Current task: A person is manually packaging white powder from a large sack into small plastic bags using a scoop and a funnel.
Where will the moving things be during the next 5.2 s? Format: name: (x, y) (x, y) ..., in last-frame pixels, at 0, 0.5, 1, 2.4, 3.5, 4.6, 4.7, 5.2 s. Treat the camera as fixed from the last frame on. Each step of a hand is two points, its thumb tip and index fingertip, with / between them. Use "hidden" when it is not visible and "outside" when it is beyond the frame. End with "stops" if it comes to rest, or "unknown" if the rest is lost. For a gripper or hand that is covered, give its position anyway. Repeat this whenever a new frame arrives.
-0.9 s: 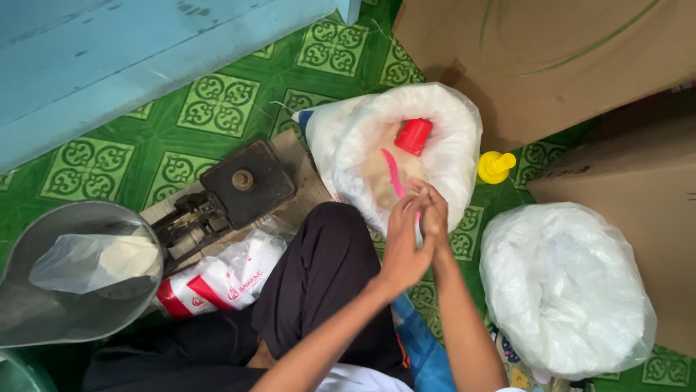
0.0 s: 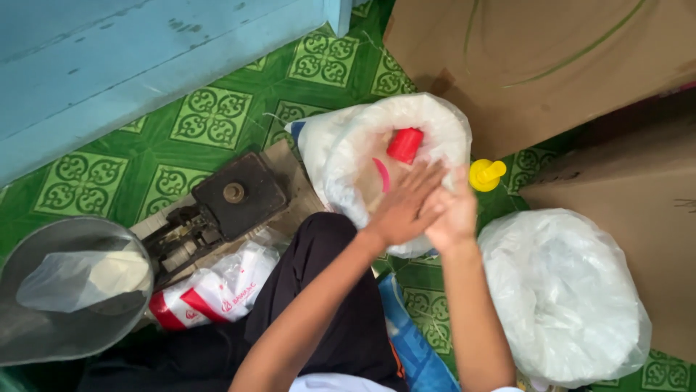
pink plastic scoop: (386, 187) (386, 187) (386, 187) (401, 206) (410, 201) (333, 250) (284, 270) (14, 371)
left hand: (444, 204)/(446, 171) (393, 191)/(389, 190) (384, 187)/(378, 184) (355, 221)/(355, 214) (354, 221)/(354, 213) (282, 337)/(287, 331) (274, 346)/(275, 337) (274, 340)/(268, 332)
right hand: (455, 173)/(431, 169) (418, 182)/(410, 177) (405, 199)/(414, 181) (423, 226)/(415, 233) (427, 225)/(422, 227) (406, 230)/(414, 231) (373, 238)/(383, 238) (167, 288)/(162, 268)

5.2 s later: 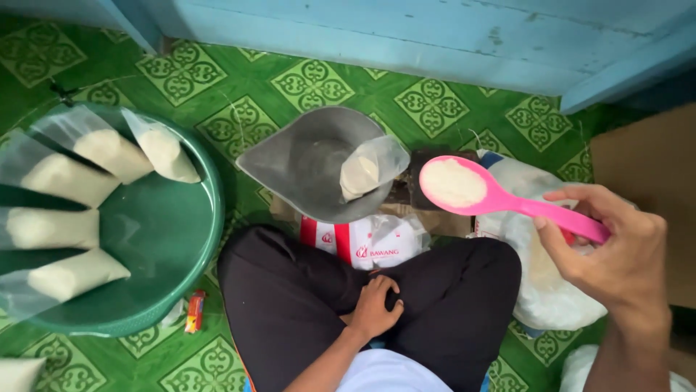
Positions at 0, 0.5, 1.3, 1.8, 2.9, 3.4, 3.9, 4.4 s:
pink plastic scoop: (506, 201) (462, 177) (450, 168) (448, 166) (439, 159) stops
right hand: (542, 216)/(551, 200) (495, 190)/(505, 180) (482, 180)/(488, 169) (479, 176)/(486, 164) (471, 168)/(473, 156) stops

